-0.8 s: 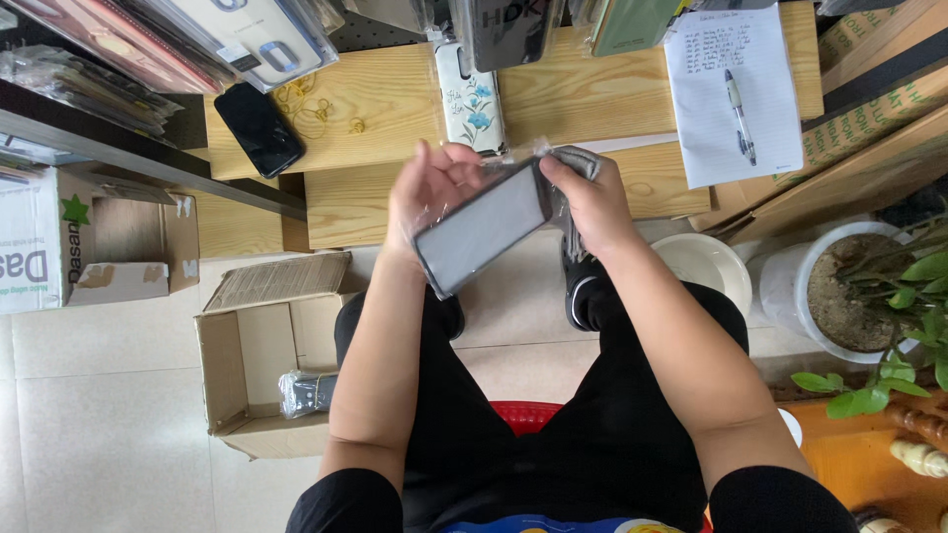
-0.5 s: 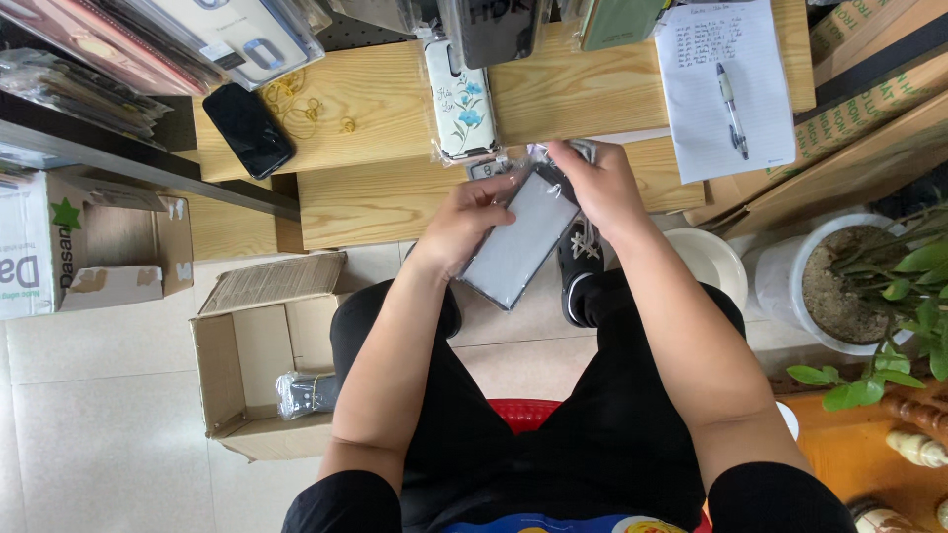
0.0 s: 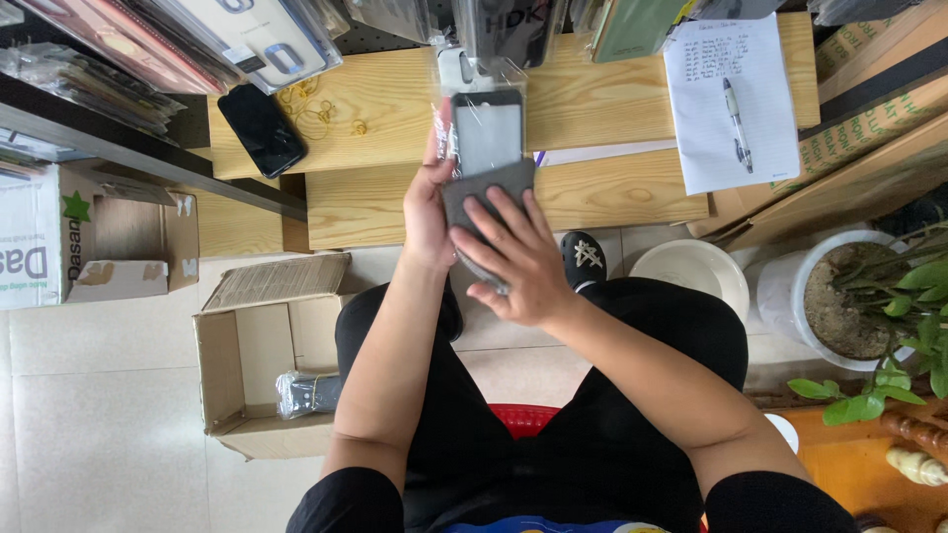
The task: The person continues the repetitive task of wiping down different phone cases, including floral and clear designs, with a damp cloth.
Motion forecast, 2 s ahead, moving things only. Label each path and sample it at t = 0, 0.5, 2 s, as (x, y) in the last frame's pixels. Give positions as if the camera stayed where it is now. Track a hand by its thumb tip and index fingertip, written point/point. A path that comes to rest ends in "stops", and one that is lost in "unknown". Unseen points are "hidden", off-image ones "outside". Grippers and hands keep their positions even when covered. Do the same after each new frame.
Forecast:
plastic-wrapped phone case with pink flower design: (487, 163) (517, 212) (410, 231)
gray cloth: (486, 215) (557, 160) (521, 291)
left hand: (453, 161)/(444, 107) (515, 193)/(530, 138) (390, 186)/(420, 108)
right hand: (474, 304)/(450, 237) (518, 237)/(523, 159) (480, 237)/(469, 259)

